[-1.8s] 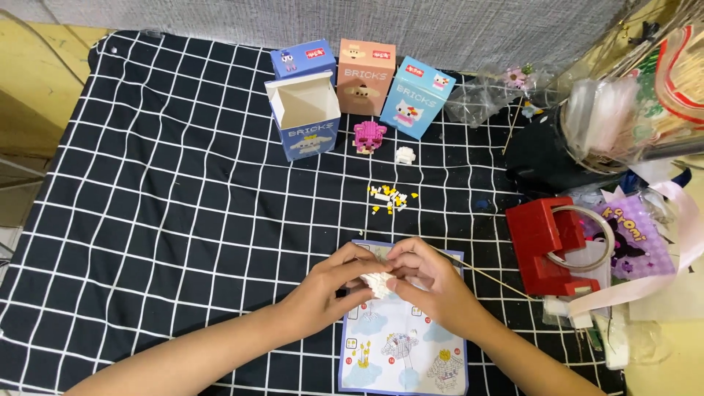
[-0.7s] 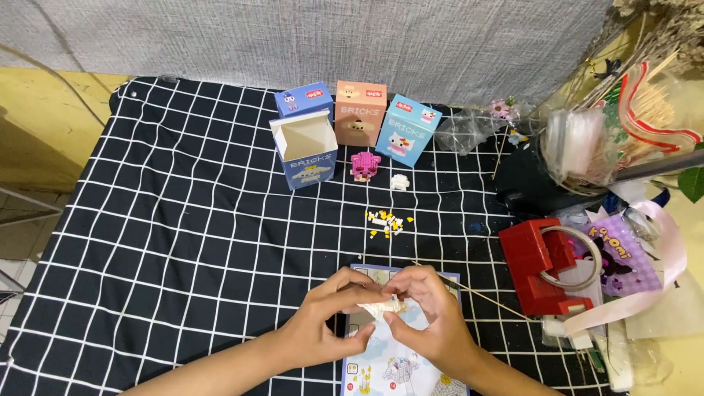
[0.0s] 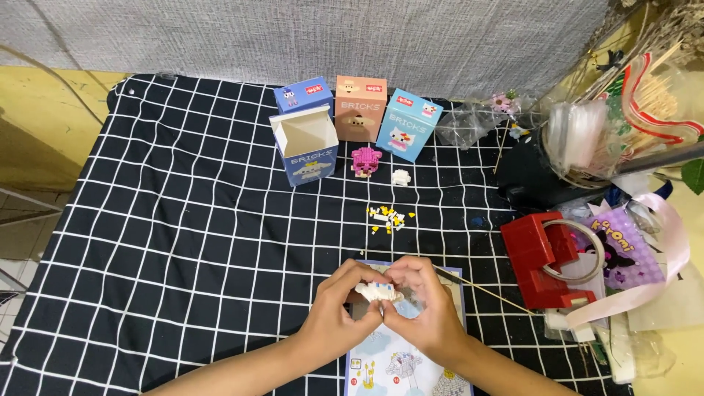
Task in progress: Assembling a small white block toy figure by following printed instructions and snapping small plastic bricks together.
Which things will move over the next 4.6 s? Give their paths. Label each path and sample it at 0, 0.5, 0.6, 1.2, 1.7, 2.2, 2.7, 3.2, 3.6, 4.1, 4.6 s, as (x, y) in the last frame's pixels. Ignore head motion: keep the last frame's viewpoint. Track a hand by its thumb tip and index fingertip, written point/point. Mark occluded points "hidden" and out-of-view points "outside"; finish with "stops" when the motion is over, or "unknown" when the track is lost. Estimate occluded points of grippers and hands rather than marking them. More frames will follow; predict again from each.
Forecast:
white brick figure: (377, 291) (381, 280) (381, 275) (380, 277) (370, 274) (372, 269) (374, 278) (373, 275) stops
printed instruction sheet: (407, 345) (407, 345) (407, 345) (407, 345) (407, 345) (400, 327) (388, 305) stops
left hand: (377, 303)/(390, 284) (380, 298)/(384, 262) (374, 292)/(374, 249) (381, 302)/(378, 270) (363, 290)/(370, 254) (366, 285)/(374, 251) (366, 292)/(375, 265) (374, 295)/(377, 259) (370, 290)/(377, 259) (369, 294)/(371, 247) (307, 243)/(318, 278)
right hand: (380, 306)/(390, 271) (390, 288)/(389, 272) (393, 285)/(390, 275) (389, 290)/(386, 262) (429, 317)/(416, 287) (407, 375)/(395, 290) (390, 347)/(388, 283) (414, 316)/(406, 269) (409, 316)/(399, 285) (403, 313)/(392, 302) (440, 263)/(436, 262)

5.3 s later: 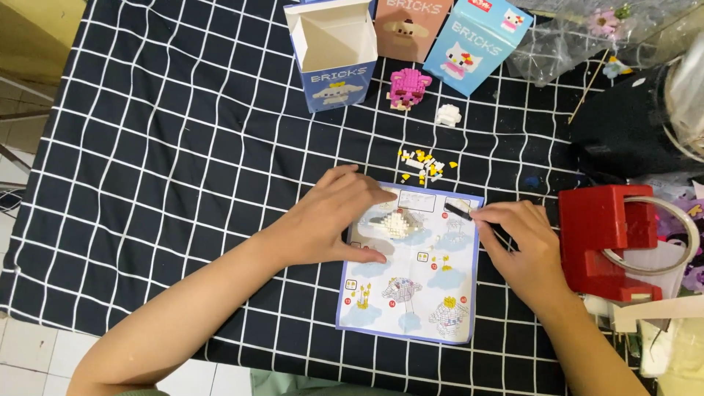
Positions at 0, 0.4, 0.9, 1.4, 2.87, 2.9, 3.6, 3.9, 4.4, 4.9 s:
left hand: (387, 260)/(393, 201) (388, 242)/(398, 212) (385, 236)/(394, 213) (386, 237)/(398, 210) (384, 239)/(395, 213) (384, 239)/(395, 212) (379, 247)/(355, 222) (379, 251)/(358, 224) (379, 256)/(368, 227) (378, 248)/(375, 224)
right hand: (480, 219)/(473, 218) (426, 288)/(413, 288) (461, 272)/(435, 251) (460, 240)/(449, 235) (458, 245)/(446, 237) (462, 243)/(450, 236) (489, 227)/(488, 214) (485, 230)/(484, 213) (447, 259)/(434, 235) (458, 251)/(448, 235)

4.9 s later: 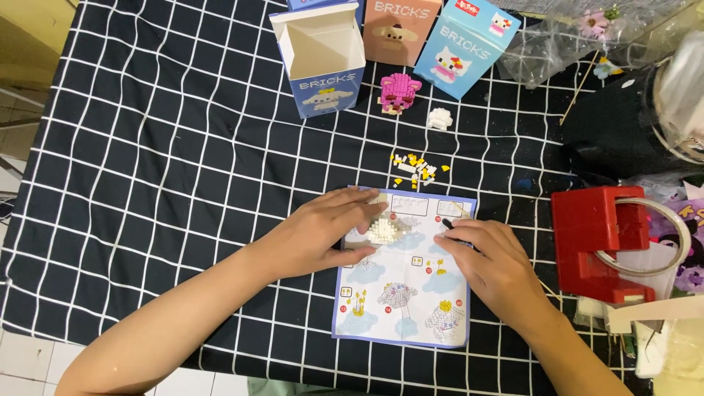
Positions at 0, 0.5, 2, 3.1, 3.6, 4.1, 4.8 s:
white brick figure: (383, 231) (387, 232) (380, 227) (370, 212) (367, 206) stops
small black brick tool: (449, 225) (449, 224) (455, 230) hidden hidden hidden (464, 243)
left hand: (371, 255)/(367, 231) (376, 246)/(368, 229) (368, 240)/(378, 217) (361, 225)/(371, 199) (359, 221)/(368, 194) (361, 222)/(369, 195) (364, 225)/(369, 192)
right hand: (451, 256)/(441, 240) (452, 250)/(439, 241) (482, 233)/(475, 222) (465, 243)/(446, 235) (463, 244)/(444, 237) (459, 246)/(441, 241) (456, 251)/(437, 244)

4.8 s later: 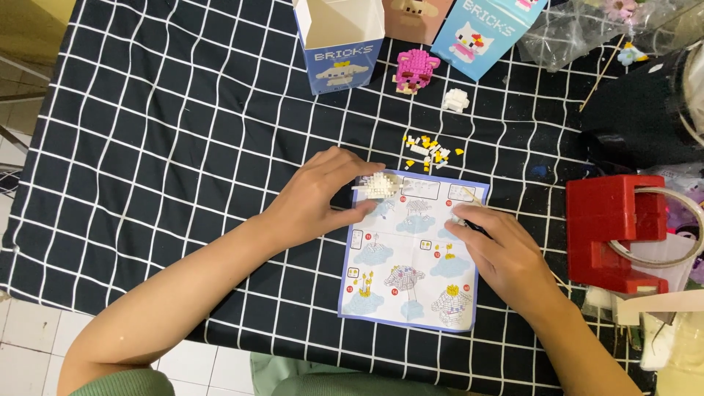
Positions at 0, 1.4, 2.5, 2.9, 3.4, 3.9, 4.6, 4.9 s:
white brick figure: (380, 185) (380, 186) (380, 188) (379, 189) (379, 189) (378, 193) (382, 202) (379, 192)
small black brick tool: (475, 228) (467, 228) (466, 229) (466, 229) (465, 228) (465, 234) (466, 243) (466, 243)
left hand: (376, 204)/(381, 171) (378, 204)/(384, 173) (380, 206)/(384, 174) (380, 208)/(383, 176) (379, 208)/(383, 176) (378, 211)/(383, 180) (378, 219)/(384, 190) (377, 209)/(381, 179)
right hand: (467, 235)/(448, 227) (464, 242)/(443, 232) (461, 245)/(441, 234) (462, 244)/(441, 233) (462, 243)/(445, 231) (459, 239)/(446, 230) (438, 150)/(434, 149) (435, 156)/(430, 156)

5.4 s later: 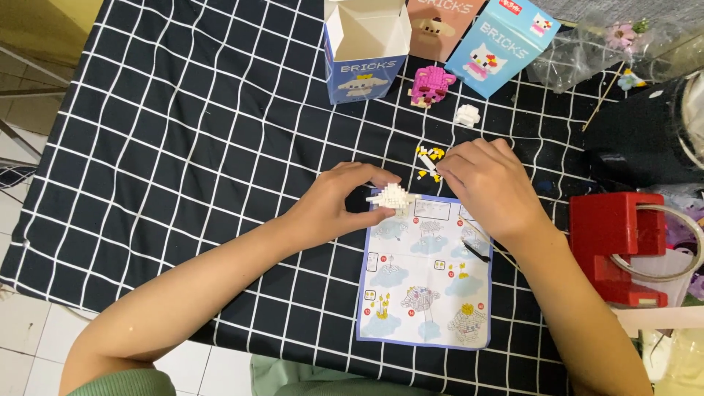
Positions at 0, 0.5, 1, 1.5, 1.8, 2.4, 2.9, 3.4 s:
white brick figure: (392, 197) (390, 192) (377, 170) (373, 165) stops
left hand: (391, 213)/(397, 182) (388, 210)/(394, 179) (377, 186)/(381, 155) (374, 183)/(377, 149) (391, 209)/(378, 177) (390, 217)/(384, 195) stops
right hand: (443, 171)/(442, 170) (454, 169)/(452, 168) (435, 177)/(426, 174) (431, 190)/(431, 191) (426, 188)/(416, 187) (431, 167)/(427, 163) (434, 201)/(422, 203) (446, 156)/(439, 150)

